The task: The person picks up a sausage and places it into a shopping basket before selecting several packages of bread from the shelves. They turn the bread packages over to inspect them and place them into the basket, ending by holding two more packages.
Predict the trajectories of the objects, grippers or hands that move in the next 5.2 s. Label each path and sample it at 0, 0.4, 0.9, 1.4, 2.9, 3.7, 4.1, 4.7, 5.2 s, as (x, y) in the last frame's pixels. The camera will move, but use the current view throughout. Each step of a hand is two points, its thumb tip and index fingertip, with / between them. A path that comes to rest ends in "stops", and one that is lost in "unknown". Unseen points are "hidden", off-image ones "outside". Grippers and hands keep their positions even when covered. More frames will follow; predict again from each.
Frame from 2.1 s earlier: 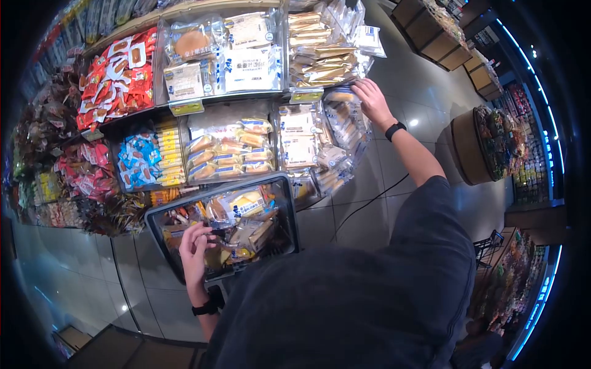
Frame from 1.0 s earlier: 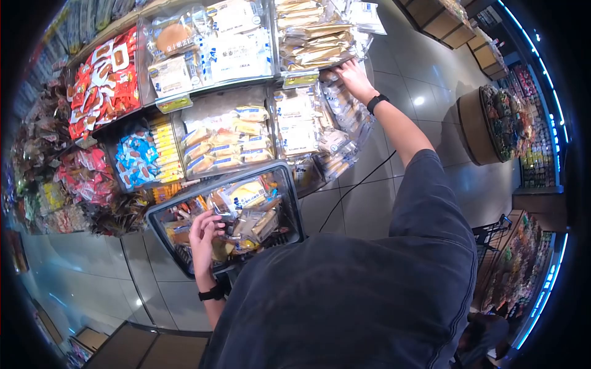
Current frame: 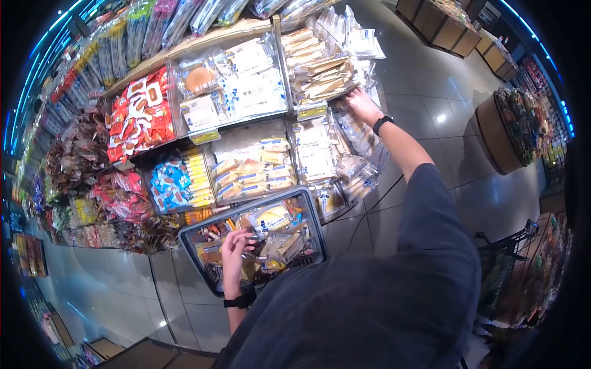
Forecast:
white and yellow cake packet: (271, 219) (271, 219) (271, 219) (271, 219) (247, 227) (203, 266) (210, 265) (236, 250) (240, 237)
square wholemeal bread packet: (289, 245) (289, 245) (289, 245) (289, 245) (289, 245) (289, 245) (273, 247) (270, 241) (270, 236)
left hand: (243, 237)/(245, 230) (241, 240)/(244, 234) (241, 245)/(242, 239) (235, 258)/(233, 253) (242, 261)/(224, 249) (197, 276)/(182, 264) (202, 276)/(196, 263) (238, 256)/(246, 254) (251, 244)/(253, 245)
right hand: (351, 103)/(343, 96) (347, 104)/(343, 101) (350, 120)/(346, 111) (370, 126)/(368, 126) (279, 231)/(273, 220) (297, 237)/(294, 230) (274, 239)/(274, 234) (280, 226)/(285, 228) (283, 240)/(284, 228)

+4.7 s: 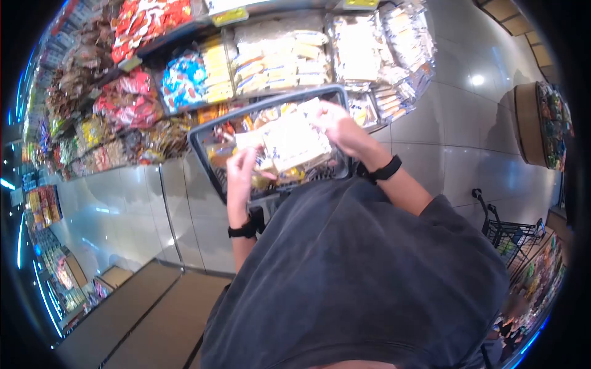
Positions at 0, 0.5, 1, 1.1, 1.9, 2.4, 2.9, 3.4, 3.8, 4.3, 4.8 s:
white and yellow cake packet: (253, 146) (259, 130) (259, 124) (257, 125) (252, 132) (250, 133) (254, 130) (277, 109) (287, 121) (251, 99) (237, 115)
square wholemeal bread packet: (295, 137) (297, 130) (285, 54) outside outside stops
white and blue bread packet: hidden hidden hidden hidden hidden hidden (402, 15) (393, 77) (301, 111) (285, 112) (286, 72)
left hand: (254, 151)/(264, 151) (272, 137)/(274, 139) (247, 131)/(254, 130) (245, 134)/(253, 131) (240, 140)/(247, 135) (235, 143)/(242, 139) (237, 139)/(243, 135) (296, 134)/(277, 110) (302, 130)/(293, 121) (265, 118)/(266, 106) (230, 122)/(239, 121)
right hand: (310, 119)/(317, 122) (313, 134)/(316, 120) (303, 47)/(315, 44) outside outside (367, 29)/(373, 35) (395, 3)/(395, 10) (398, 52)/(397, 61) (306, 95)/(305, 100) (279, 81)/(278, 65) (283, 73)/(290, 55)

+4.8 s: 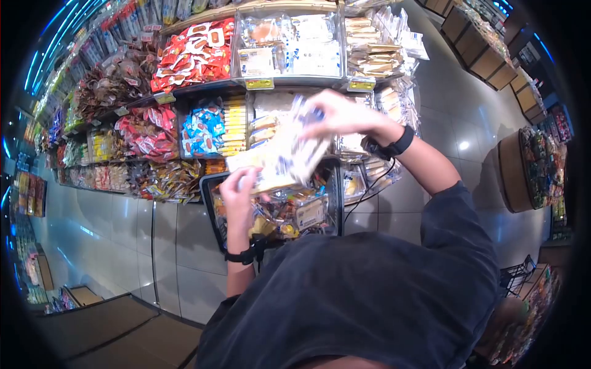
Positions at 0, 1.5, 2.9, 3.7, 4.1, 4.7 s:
white and yellow cake packet: (259, 168) (230, 198) (309, 184) (316, 178) (311, 158) (324, 188)
white and blue bread packet: (303, 140) hidden (316, 61) stops
left hand: (254, 172)/(261, 173) (217, 211)/(217, 202) (274, 193)/(261, 167) (279, 186)/(270, 164) (270, 180)/(273, 167) (244, 193)/(246, 187)
right hand: (304, 141)/(308, 128) (300, 196)/(301, 176) (321, 192)/(322, 189) (326, 187)/(331, 185) (332, 166)/(338, 164) (339, 192)/(344, 191)

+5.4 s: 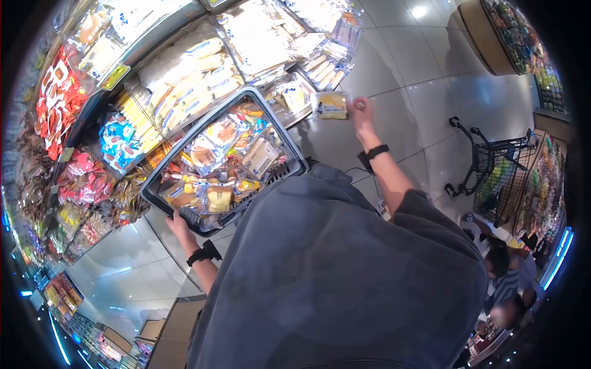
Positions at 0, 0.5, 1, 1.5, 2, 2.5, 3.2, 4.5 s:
white and yellow cake packet: (331, 105) (306, 105) (297, 94) (293, 96) stops
square wholemeal bread packet: (260, 157) (260, 157) (260, 157) (260, 157) (260, 157) (255, 157) (160, 242) (205, 171)
yellow cake slice in clear wrapper: (219, 198) (219, 198) (219, 198) (219, 198) (219, 198) (219, 198) (219, 198) (212, 181)
dark plastic shopping basket: (224, 163) (224, 164) (225, 166) (225, 164) (221, 165) (212, 169) stops
left hand: (175, 210)/(170, 210) (178, 210)/(172, 210) (178, 209)/(171, 211) (179, 209)/(173, 211) (181, 206)/(164, 213) (198, 190)/(183, 181) (152, 257)/(149, 251) (193, 199)/(193, 195)
right hand: (347, 103)/(352, 105) (319, 107)/(325, 105) (299, 109)/(297, 108) (295, 108)/(302, 100) (256, 161)/(245, 150) (250, 152)/(249, 149) (222, 195)/(219, 181) (218, 188)/(208, 171)

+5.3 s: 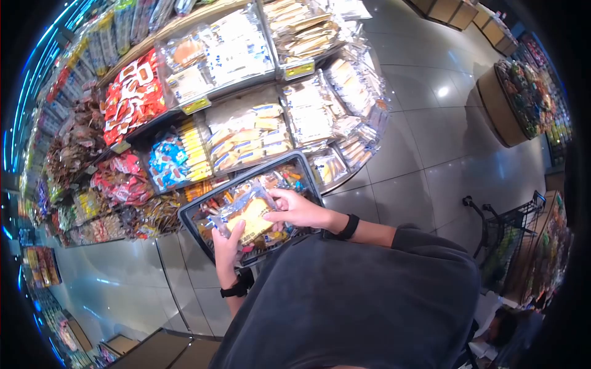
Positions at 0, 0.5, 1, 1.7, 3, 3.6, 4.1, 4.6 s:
square wholemeal bread packet: (249, 208) (251, 208) (251, 204) (255, 202) (283, 141) (266, 168) (266, 133) (231, 23)
yellow cake slice in clear wrapper: (248, 218) (250, 217) (251, 213) (253, 211) (235, 198) (238, 205) (240, 196) (210, 209)
left hand: (240, 222)/(234, 217) (242, 222)/(234, 218) (244, 216)/(234, 213) (243, 215)/(234, 211) (220, 209)/(220, 199) (228, 207)/(231, 197) (229, 208)/(227, 197) (200, 223)/(198, 215)
right hand: (265, 217)/(259, 205) (268, 216)/(261, 202) (267, 212)/(263, 199) (269, 212)/(266, 201) (306, 152)/(319, 98) (285, 173)/(281, 141) (278, 128)/(279, 116) (235, 18)/(245, 12)

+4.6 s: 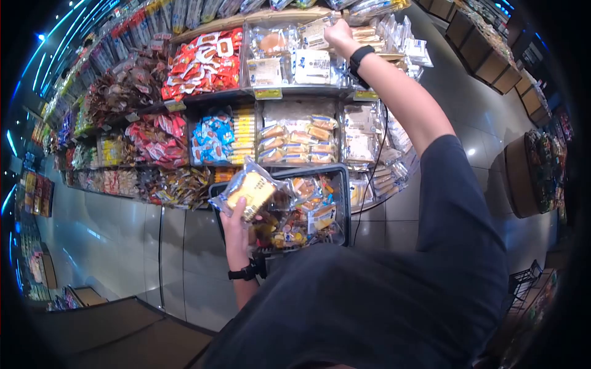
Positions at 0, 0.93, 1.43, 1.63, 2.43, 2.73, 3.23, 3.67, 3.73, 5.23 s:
yellow cake slice in clear wrapper: (249, 192) (225, 217) (216, 227) (204, 232) (199, 241) (198, 243) (206, 244) (250, 229) (248, 230) (230, 231)
yellow cake slice in clear wrapper: hidden (249, 234) (249, 234) (249, 234) (249, 234) (247, 238) (250, 237) (267, 224) (266, 226) (238, 235)

